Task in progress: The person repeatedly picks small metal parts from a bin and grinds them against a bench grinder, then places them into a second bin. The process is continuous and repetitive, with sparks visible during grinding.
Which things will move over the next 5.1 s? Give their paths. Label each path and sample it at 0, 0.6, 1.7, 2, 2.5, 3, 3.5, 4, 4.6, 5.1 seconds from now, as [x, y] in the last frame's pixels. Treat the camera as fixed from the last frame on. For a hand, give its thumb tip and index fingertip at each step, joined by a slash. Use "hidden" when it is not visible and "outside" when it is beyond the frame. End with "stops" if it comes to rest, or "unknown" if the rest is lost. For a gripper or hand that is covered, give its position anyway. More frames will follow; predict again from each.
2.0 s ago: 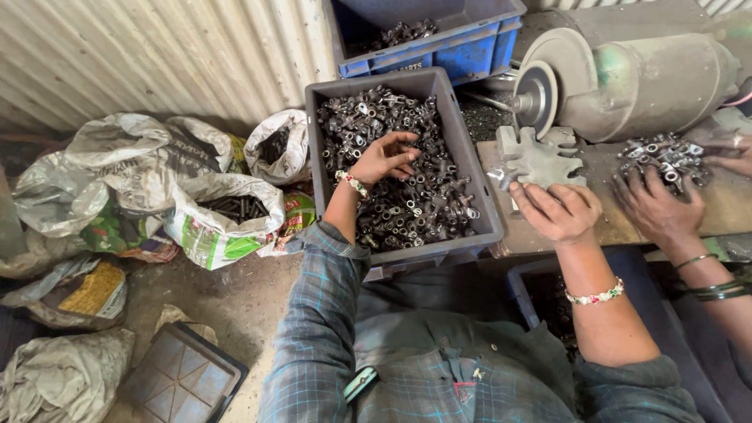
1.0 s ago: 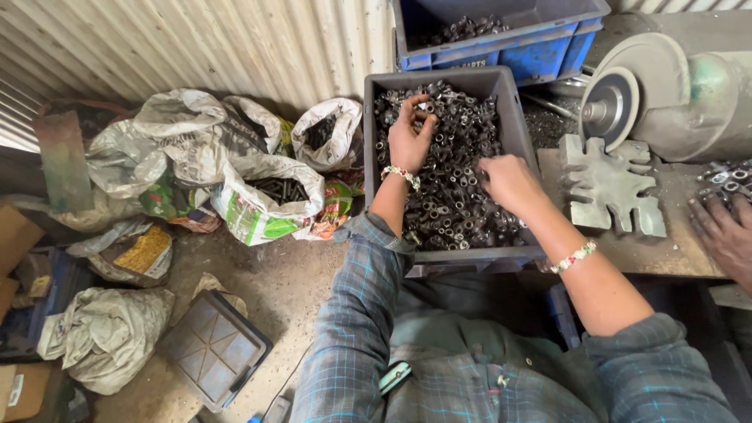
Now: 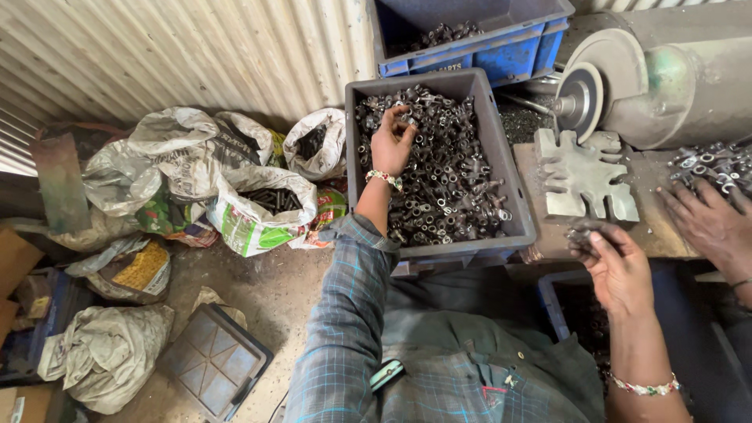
small dark metal part: [587, 237] [580, 242] [607, 186] [604, 185] [597, 184] [595, 157] [594, 147] [600, 145] [600, 165] [592, 143]
right hand: [591, 238]/[590, 226] [584, 249]/[584, 235] [591, 189]/[605, 175] [584, 185]/[594, 172] [575, 187]/[591, 170] [575, 157]/[597, 161] [572, 150]/[595, 150] [575, 150]/[598, 143] [592, 164]/[594, 165] [572, 148]/[595, 142]

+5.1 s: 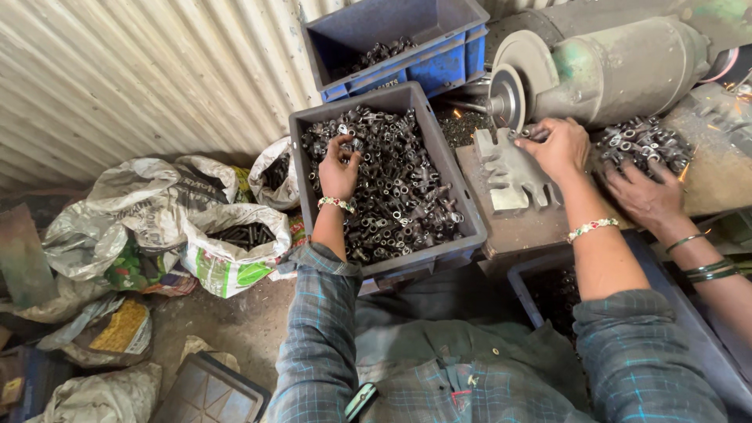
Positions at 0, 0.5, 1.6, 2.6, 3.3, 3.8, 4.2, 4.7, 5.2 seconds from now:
small dark metal part: [530, 134] [536, 132] [516, 153] [524, 156] hidden hidden hidden hidden hidden
small dark metal part: hidden hidden hidden hidden [411, 182] [443, 172] [548, 166] [534, 139] [539, 133]
right hand: [513, 141]/[532, 132] [514, 138]/[534, 133] [510, 161]/[520, 156] [500, 169]/[521, 166] [404, 189]/[405, 174] [432, 183]/[439, 169] [526, 173]/[544, 163] [515, 143]/[536, 142] [518, 140]/[538, 135]

